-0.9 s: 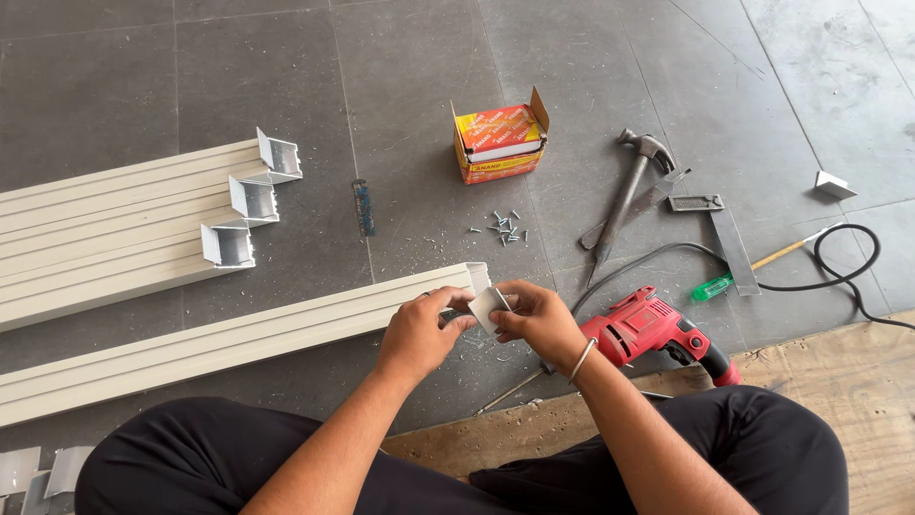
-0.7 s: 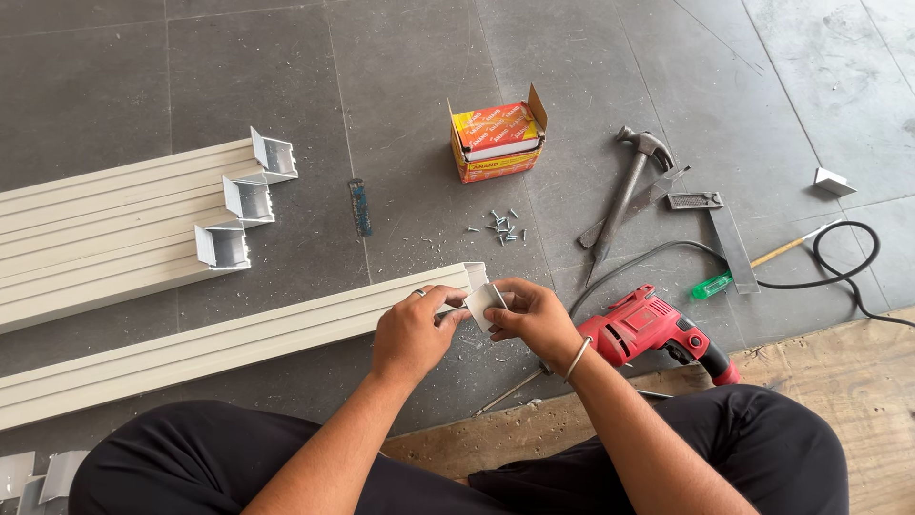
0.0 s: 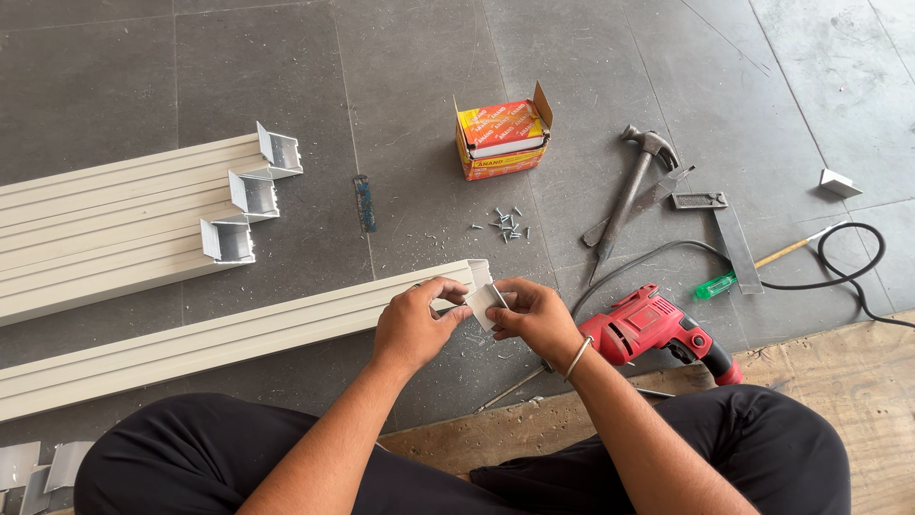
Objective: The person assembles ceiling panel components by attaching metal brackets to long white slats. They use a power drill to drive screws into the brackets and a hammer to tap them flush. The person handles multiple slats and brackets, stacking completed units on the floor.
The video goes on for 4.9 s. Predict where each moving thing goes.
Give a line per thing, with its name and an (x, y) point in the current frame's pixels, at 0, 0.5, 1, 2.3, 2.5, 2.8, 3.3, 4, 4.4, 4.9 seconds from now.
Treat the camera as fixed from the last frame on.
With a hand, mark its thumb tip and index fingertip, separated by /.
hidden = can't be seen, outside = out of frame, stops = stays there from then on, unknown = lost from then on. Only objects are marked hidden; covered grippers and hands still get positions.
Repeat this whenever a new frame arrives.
small metal angle bracket: (486, 305) (485, 309) (487, 308) (469, 313) (472, 309) (480, 307) (485, 302) (496, 295) (490, 297) (487, 303)
left hand: (471, 314)/(462, 293) (471, 318)/(459, 309) (469, 313)/(459, 308) (464, 298)/(465, 304) (463, 297)/(466, 303) (458, 297)/(468, 293) (462, 303)/(468, 304) (457, 283)/(468, 298) (458, 296)/(468, 295) (463, 311)/(470, 312)
right hand: (491, 313)/(489, 294) (491, 317)/(488, 297) (494, 315)/(490, 293) (497, 304)/(489, 305) (503, 292)/(490, 293) (501, 295)/(495, 292) (506, 292)/(500, 285) (514, 285)/(505, 282) (514, 287)/(507, 279) (508, 292)/(500, 286)

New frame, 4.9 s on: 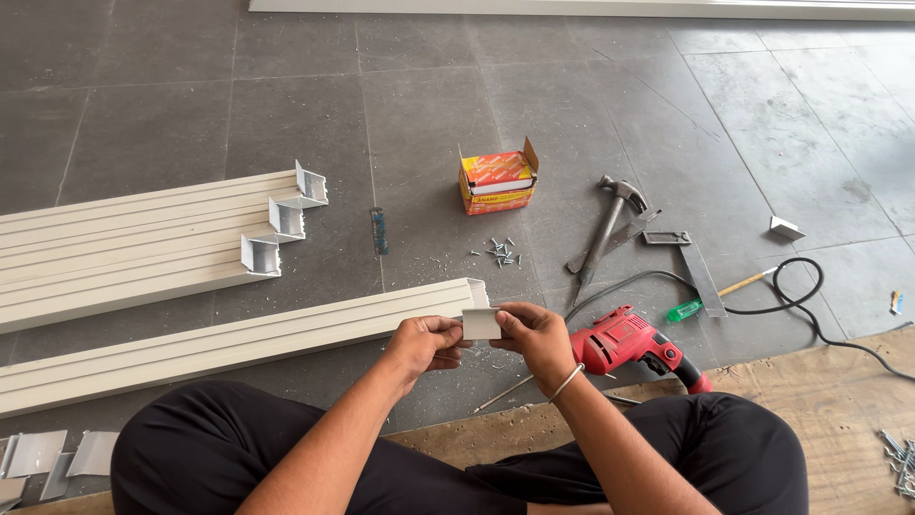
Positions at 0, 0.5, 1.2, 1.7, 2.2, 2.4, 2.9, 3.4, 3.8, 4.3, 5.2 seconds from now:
small metal angle bracket: (482, 323) (475, 324) (476, 325) (481, 332) (484, 335) (478, 316) (512, 302) (505, 309) (519, 298) (499, 297) (489, 313)
long white grooved slat: (254, 342) (254, 342) (254, 342) (254, 342) (254, 342) (254, 342) (272, 344) (273, 346) (269, 352) stops
left hand: (461, 330)/(467, 333) (461, 325)/(460, 331) (461, 326)/(460, 326) (465, 330)/(463, 330) (467, 331)/(471, 335) (464, 327)/(467, 331) (448, 343)/(426, 286) (441, 342)/(424, 294) (428, 343)/(423, 298) (421, 342)/(421, 301) (438, 355)/(425, 304)
right hand: (501, 313)/(494, 310) (503, 315)/(491, 313) (497, 318)/(492, 321) (494, 315)/(487, 320) (503, 313)/(491, 320) (496, 319)/(483, 308) (510, 297)/(510, 294) (495, 311)/(502, 306) (514, 296)/(512, 295) (491, 297)/(495, 291) (472, 297)/(479, 315)

